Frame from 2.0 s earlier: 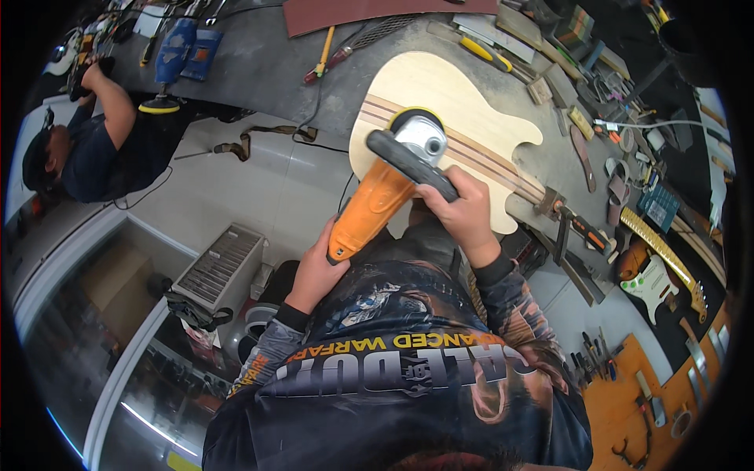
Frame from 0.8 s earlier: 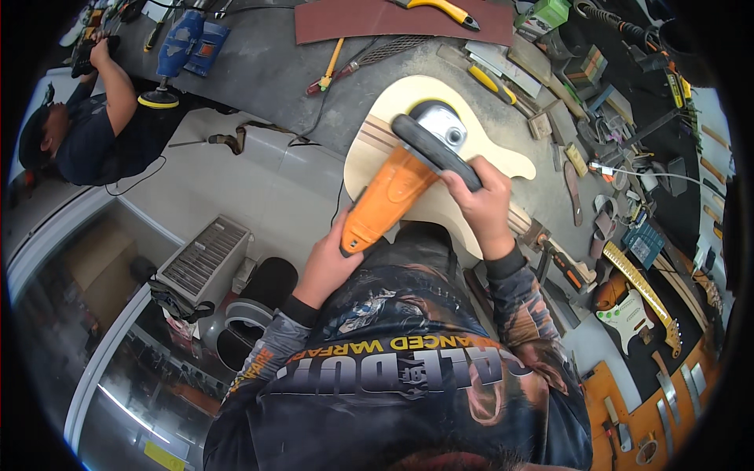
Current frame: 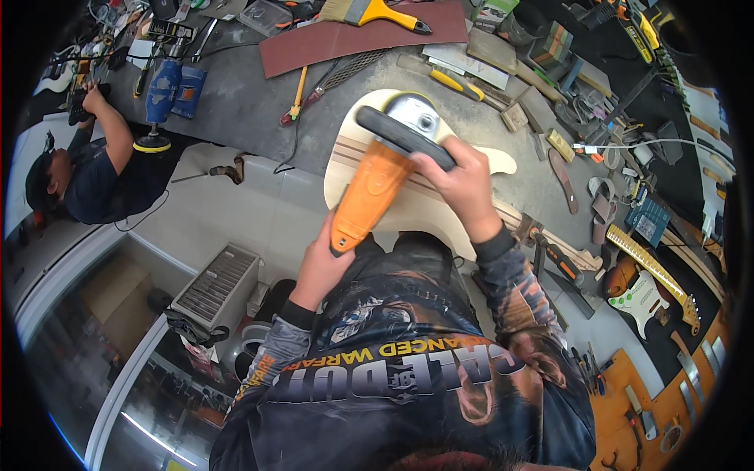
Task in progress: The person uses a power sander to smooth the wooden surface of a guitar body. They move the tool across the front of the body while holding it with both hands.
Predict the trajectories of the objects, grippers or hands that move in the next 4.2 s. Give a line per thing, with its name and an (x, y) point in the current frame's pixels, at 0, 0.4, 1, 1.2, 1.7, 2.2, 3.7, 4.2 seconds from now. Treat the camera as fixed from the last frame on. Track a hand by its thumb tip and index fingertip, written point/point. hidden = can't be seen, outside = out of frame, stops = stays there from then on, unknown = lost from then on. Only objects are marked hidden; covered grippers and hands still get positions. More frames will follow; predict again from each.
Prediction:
orange power sander: (383, 168) (401, 186) (365, 161) (408, 176) (356, 168) (380, 166) (426, 185) (392, 192)
left hand: (350, 243)/(333, 202) (358, 257)/(345, 211) (340, 236)/(325, 202) (358, 247)/(349, 200) (333, 244)/(320, 208) (337, 236)/(329, 199) (360, 241)/(361, 195) (338, 249)/(335, 207)
right hand: (411, 157)/(433, 150) (432, 180)/(455, 180) (386, 145)/(418, 142) (440, 172)/(463, 175) (379, 152)/(410, 150) (408, 158)/(436, 159) (466, 189)/(482, 197) (431, 196)/(452, 198)

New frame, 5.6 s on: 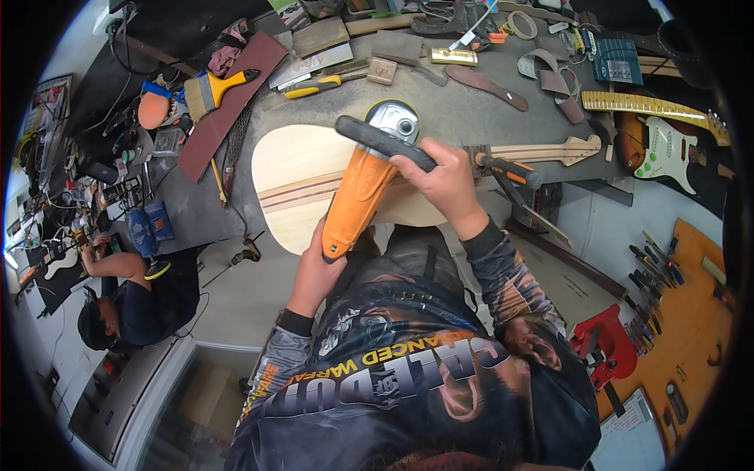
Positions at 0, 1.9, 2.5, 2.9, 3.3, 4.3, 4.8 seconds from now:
orange power sander: (368, 178) (341, 233) (321, 234) (371, 234) (292, 264) (344, 262) (323, 277)
left hand: (342, 252)/(325, 211) (349, 294)/(326, 270) (342, 295)/(335, 293) (367, 302)/(357, 285) (333, 314)/(328, 310) (369, 320)/(360, 310) (357, 327)/(352, 322)
right hand: (389, 160)/(413, 156) (345, 225)/(372, 208) (316, 227)/(343, 202) (383, 229)/(400, 211) (273, 261)/(297, 235) (343, 264)/(362, 242) (312, 282)/(334, 258)

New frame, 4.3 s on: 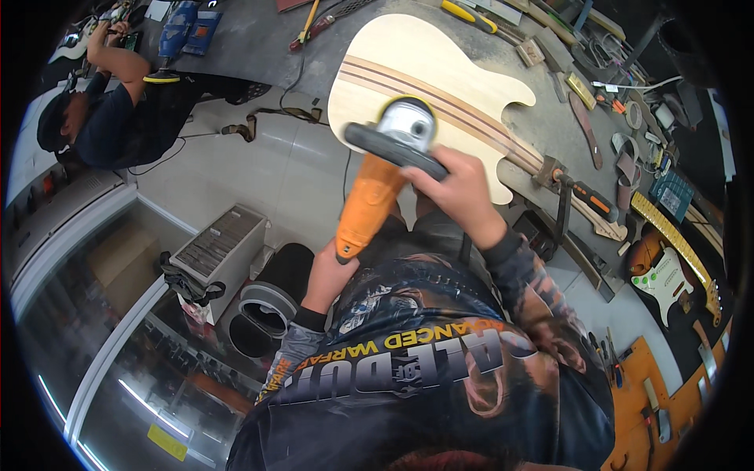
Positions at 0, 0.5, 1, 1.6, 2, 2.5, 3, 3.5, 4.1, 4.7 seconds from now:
orange power sander: (381, 178) (345, 180) (422, 211) (402, 210) (364, 177) (365, 180) (412, 214) (432, 219) (428, 216) (426, 221)
left hand: (355, 254)/(350, 239) (335, 255)/(330, 248) (369, 270)/(366, 251) (354, 270)/(352, 254) (334, 250)/(331, 243) (335, 251)/(331, 244) (351, 263)/(352, 247) (366, 268)/(367, 249) (364, 265)/(365, 246) (360, 264)/(361, 248)
right hand: (401, 174)/(428, 167) (354, 173)/(390, 164) (457, 221)/(478, 219) (439, 224)/(461, 221) (393, 176)/(424, 173) (396, 180)/(428, 180) (449, 232)/(470, 230) (473, 237)/(488, 236) (469, 237)/(484, 234) (467, 244)/(482, 239)

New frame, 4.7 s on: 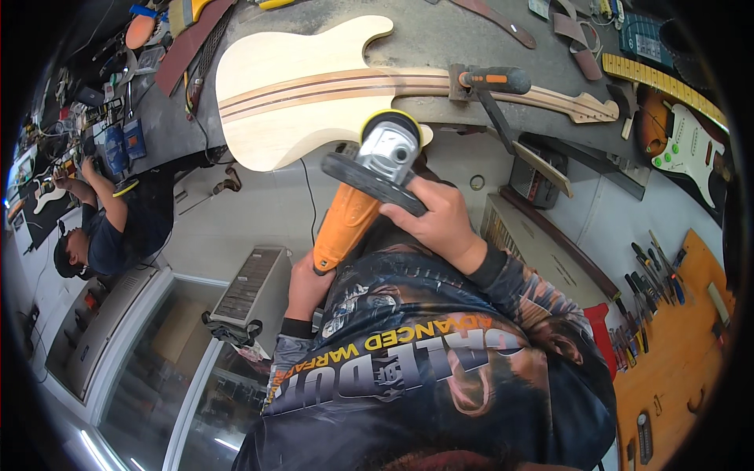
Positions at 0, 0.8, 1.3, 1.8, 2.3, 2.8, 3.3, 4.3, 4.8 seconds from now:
orange power sander: (358, 200) (360, 205) (328, 192) (335, 168) (332, 161) (334, 161) (273, 174) (267, 159) (279, 146)
left hand: (331, 263)/(327, 248) (333, 266)/(327, 248) (318, 262)/(313, 250) (324, 247)/(318, 233) (322, 243)/(317, 230) (325, 244)/(319, 230) (300, 247)/(296, 241) (295, 237)/(289, 223) (306, 230)/(298, 217)
right hand: (381, 209)/(406, 195) (384, 220)/(408, 206) (340, 194)/(368, 180) (338, 163)/(372, 151) (340, 152)/(374, 141) (342, 154)/(373, 139) (255, 161)/(286, 141) (256, 144)/(281, 127) (273, 128)/(297, 108)

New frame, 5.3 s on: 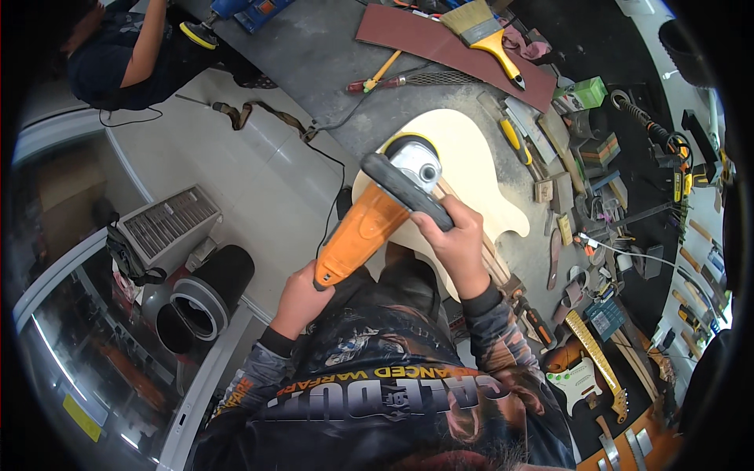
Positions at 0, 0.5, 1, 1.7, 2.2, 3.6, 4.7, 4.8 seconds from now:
orange power sander: (378, 212) (371, 207) (370, 204) (411, 220) (382, 183) (438, 204) (399, 175) (388, 165)
left hand: (331, 282)/(328, 263) (330, 279)/(325, 261) (327, 278)/(322, 259) (353, 283)/(348, 263) (336, 260)/(334, 244) (367, 261)/(365, 242) (347, 247)/(345, 235) (338, 245)/(335, 233)
right hand: (410, 215)/(438, 215) (401, 210)/(432, 209) (398, 209)/(429, 209) (447, 227)/(468, 232) (417, 176)/(442, 175) (475, 206)/(490, 206) (441, 160)/(459, 161) (427, 150)/(448, 154)

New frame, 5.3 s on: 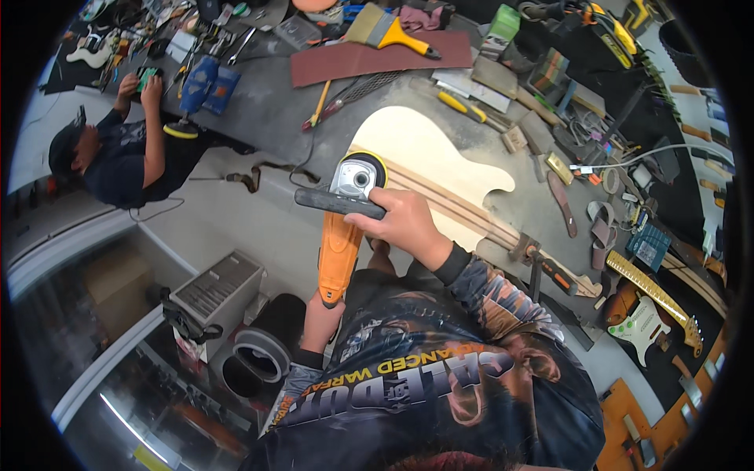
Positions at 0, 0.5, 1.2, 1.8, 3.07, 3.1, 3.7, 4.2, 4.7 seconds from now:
orange power sander: (343, 228) (359, 254) (312, 259) (420, 260) (366, 253) (365, 253) (374, 246) (355, 229) (368, 179)
left hand: (340, 298)/(335, 292) (336, 313)/(328, 298) (318, 317)/(314, 308) (386, 318)/(379, 302) (363, 320)/(354, 311) (363, 319)/(353, 310) (362, 314)/(353, 307) (345, 299)/(339, 286) (348, 256)/(342, 240)
right hand: (350, 217)/(377, 208) (377, 261)/(397, 252) (318, 256)/(343, 244) (455, 250)/(471, 252) (401, 228)/(424, 227) (399, 225)/(423, 226) (410, 215)/(430, 219) (380, 207)/(398, 205) (386, 153)/(412, 155)

